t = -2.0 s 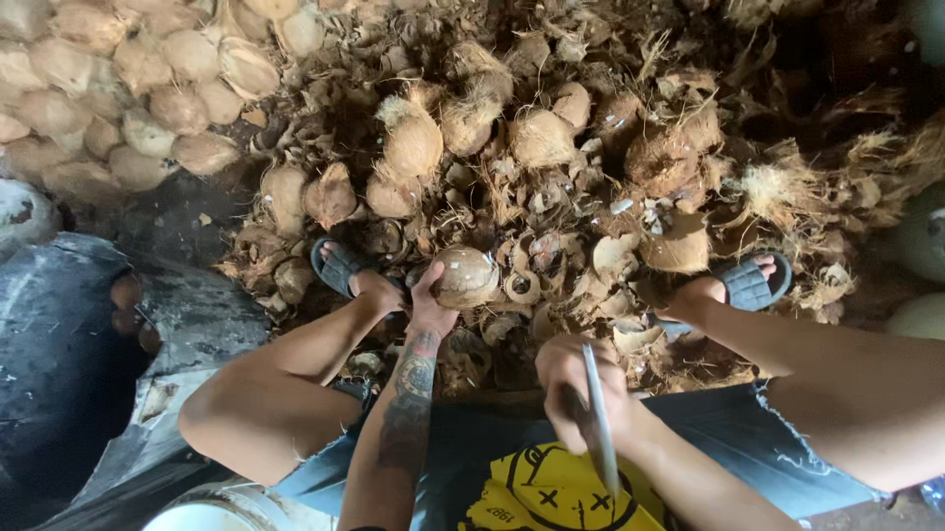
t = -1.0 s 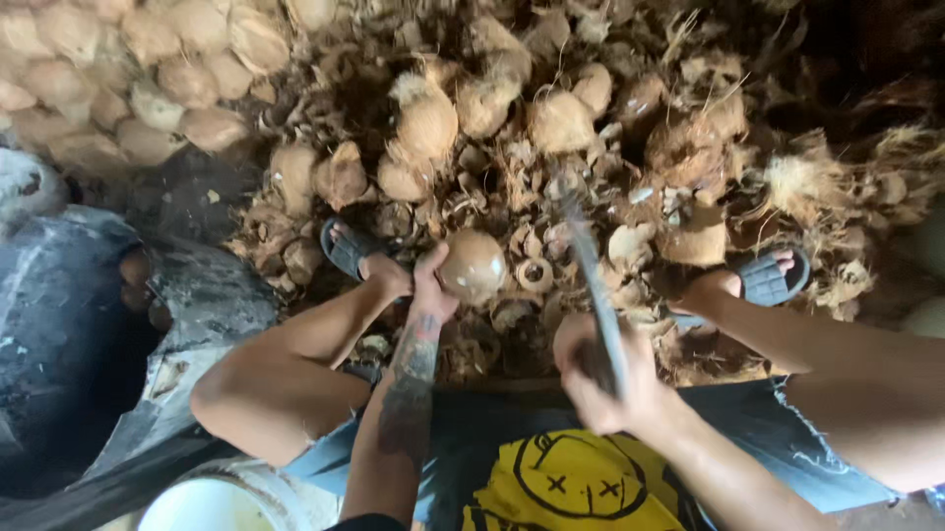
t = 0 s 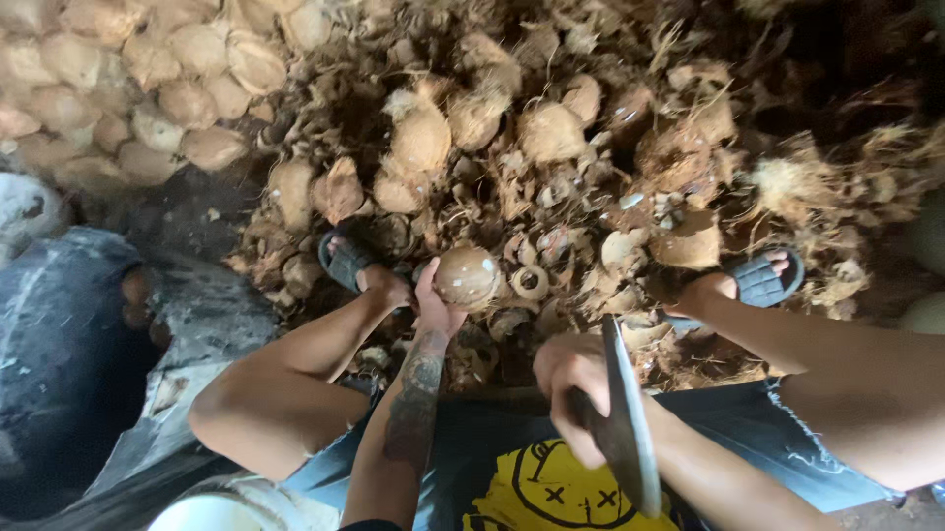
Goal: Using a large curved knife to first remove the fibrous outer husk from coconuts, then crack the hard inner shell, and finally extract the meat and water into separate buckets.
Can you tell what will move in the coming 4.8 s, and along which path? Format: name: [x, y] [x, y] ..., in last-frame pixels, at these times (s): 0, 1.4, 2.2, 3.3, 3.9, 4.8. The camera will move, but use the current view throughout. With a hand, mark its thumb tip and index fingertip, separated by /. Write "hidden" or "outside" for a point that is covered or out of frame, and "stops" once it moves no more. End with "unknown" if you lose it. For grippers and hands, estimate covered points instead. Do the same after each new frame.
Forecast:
large curved knife: [628, 413] [545, 273] [518, 307] [528, 305] [546, 317] [532, 312]
left hand: [441, 263]/[455, 258] [434, 252]/[461, 249] [441, 254]/[474, 263] [445, 254]/[463, 255] [433, 248]/[453, 247] [453, 255]/[466, 261]
right hand: [539, 376]/[539, 399] [562, 350]/[574, 364] [545, 376]/[546, 361] [547, 374]/[557, 380] [546, 367]/[561, 368] [551, 380]/[565, 391]

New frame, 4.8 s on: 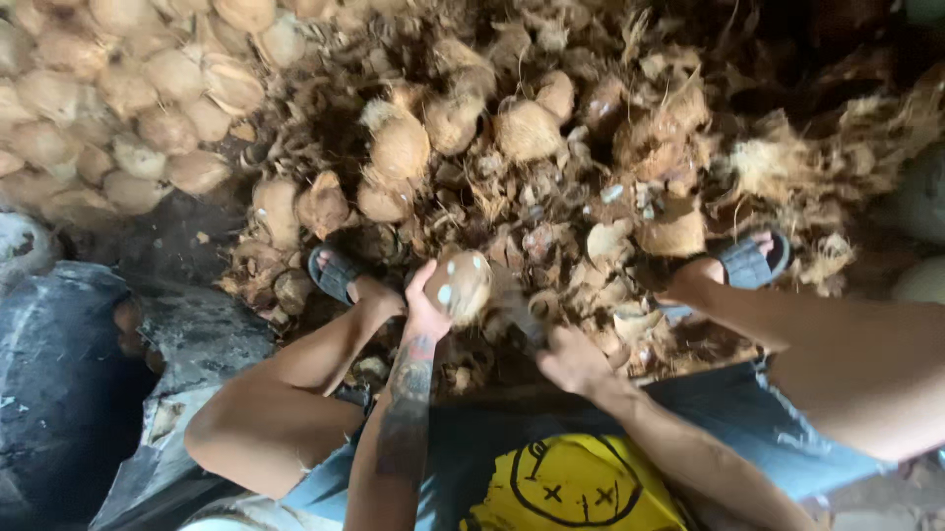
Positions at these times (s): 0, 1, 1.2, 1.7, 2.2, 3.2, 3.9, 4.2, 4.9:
large curved knife: [520, 313] [491, 350] [510, 295] [520, 308] [537, 315] [509, 303] [489, 318] [527, 316] [520, 293]
left hand: [439, 263]/[454, 268] [443, 275]/[442, 264] [435, 264]/[447, 260] [427, 267]/[444, 260] [418, 261]/[438, 252] [434, 263]/[445, 265] [436, 266]/[454, 267] [435, 264]/[454, 267] [426, 255]/[457, 255]
right hand: [544, 379]/[559, 389] [525, 398]/[535, 386] [532, 374]/[545, 384] [532, 375]/[553, 378] [535, 364]/[546, 377] [522, 374]/[538, 377] [524, 393]/[533, 391] [539, 367]/[559, 378] [541, 365]/[547, 372]

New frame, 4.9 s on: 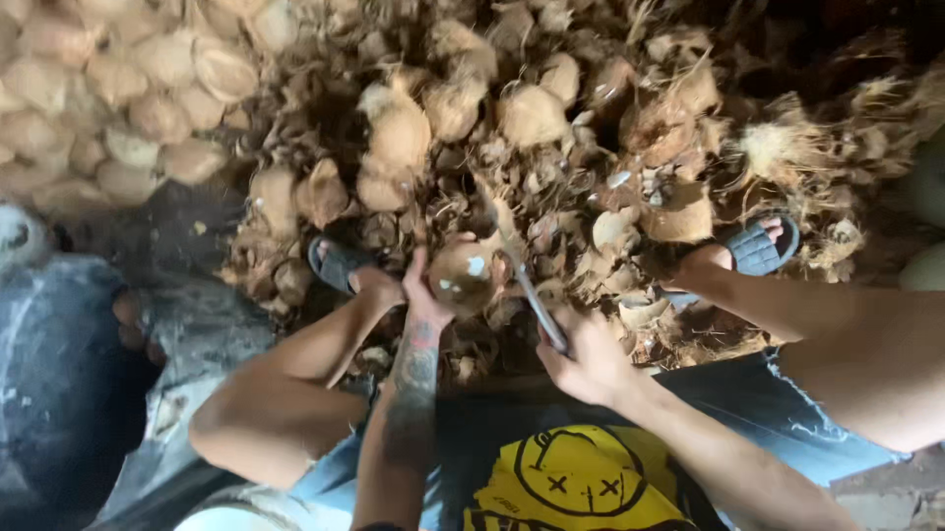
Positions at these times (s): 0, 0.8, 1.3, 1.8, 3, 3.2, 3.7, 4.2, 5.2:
large curved knife: [527, 285] [504, 296] [576, 338] [595, 346] [502, 288] [519, 302] [502, 281] [519, 285] [534, 304]
left hand: [431, 245]/[462, 245] [435, 252]/[455, 253] [457, 260]/[437, 254] [437, 250]/[457, 249] [442, 251]/[458, 254] [441, 259]/[459, 259] [428, 256]/[441, 252] [425, 256]/[452, 251] [455, 259]/[465, 254]
right hand: [548, 357]/[554, 365] [534, 357]/[538, 349] [548, 355]/[545, 361] [545, 360]/[544, 365] [534, 355]/[538, 352] [528, 370]/[543, 400] [535, 369]/[554, 375] [547, 366]/[559, 367] [544, 360]/[562, 372]

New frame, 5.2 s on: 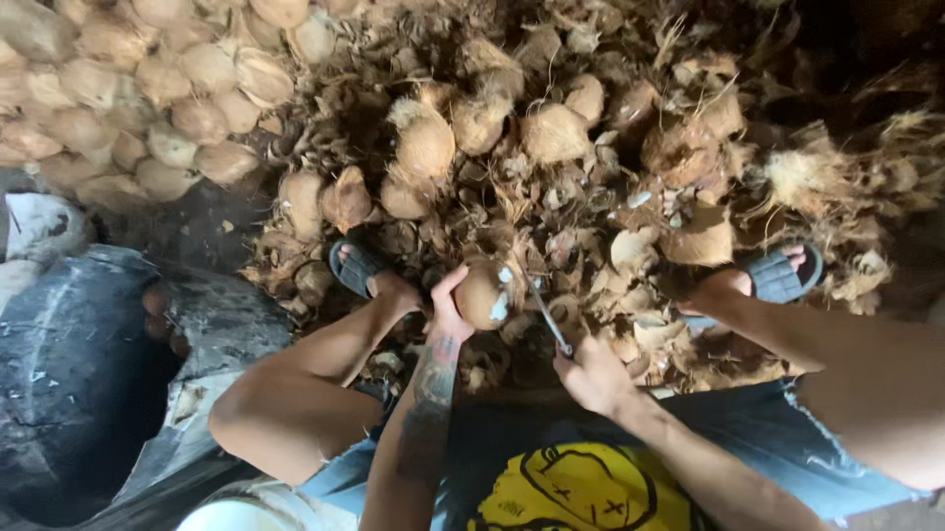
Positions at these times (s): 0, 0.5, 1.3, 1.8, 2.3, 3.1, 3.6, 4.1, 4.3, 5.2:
brown coconut with white chipped spots: [486, 294] [482, 292] [485, 293] [473, 284] [470, 277] [478, 281] [471, 278] [470, 266] [471, 270] [460, 270]
large curved knife: [545, 314] [542, 321] [578, 381] [549, 320] [547, 292] [530, 303] [540, 313] [511, 312] [515, 307] [544, 290]
left hand: [467, 267]/[477, 263] [465, 265]/[477, 260] [463, 269]/[474, 275] [444, 260]/[466, 260] [440, 260]/[457, 257] [455, 267]/[462, 259] [439, 268]/[454, 257] [444, 254]/[462, 254] [442, 259]/[459, 261] [415, 252]/[461, 247]
right hand: [553, 370]/[571, 384] [559, 378]/[572, 386] [555, 399]/[552, 389] [554, 378]/[554, 379] [553, 369]/[555, 374] [537, 366]/[557, 381] [547, 375]/[556, 370] [542, 375]/[542, 366] [535, 381]/[548, 384] [546, 358]/[563, 365]

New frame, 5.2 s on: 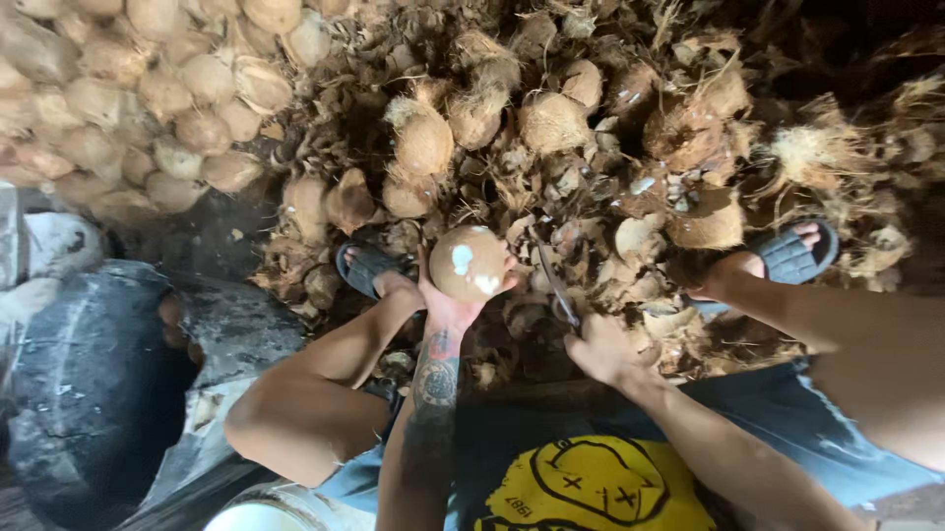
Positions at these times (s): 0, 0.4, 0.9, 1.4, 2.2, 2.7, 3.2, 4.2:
brown coconut with white chipped spots: [468, 263] [476, 262] [477, 258] [470, 262] [479, 269] [489, 280] [485, 276] [497, 292]
large curved knife: [554, 280] [520, 305] [553, 291] [558, 280] [513, 345] [530, 363] [528, 304] [563, 190]
left hand: [423, 246]/[469, 240] [447, 241]/[472, 248] [443, 242]/[466, 240] [425, 245]/[464, 241] [445, 251]/[460, 251] [461, 257]/[485, 261] [460, 255]/[482, 257] [476, 270]/[493, 267]
right hand: [557, 349]/[575, 355] [559, 359]/[566, 348] [555, 355]/[576, 359] [565, 348]/[580, 352] [560, 371]/[576, 357] [578, 380]/[584, 352] [580, 366]/[587, 351] [559, 254]/[582, 233]

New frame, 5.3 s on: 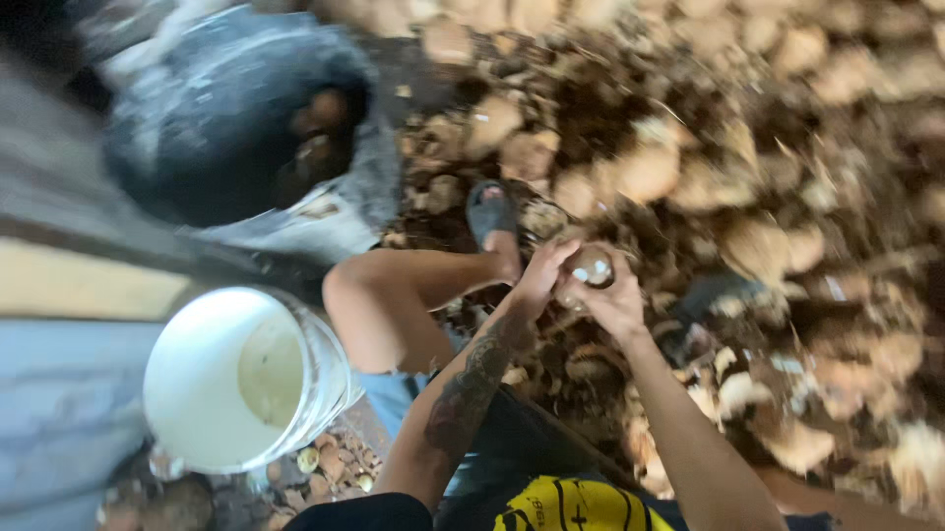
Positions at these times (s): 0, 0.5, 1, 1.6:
brown coconut with white chipped spots: [589, 271] [375, 109] [355, 131] [384, 175]
left hand: [589, 236]/[588, 241] [305, 190]/[292, 199] [304, 221]/[310, 231] [295, 221]/[304, 231]
right hand: [561, 282]/[596, 246] [368, 153]/[368, 75] [366, 164]/[350, 138] [396, 194]/[391, 180]

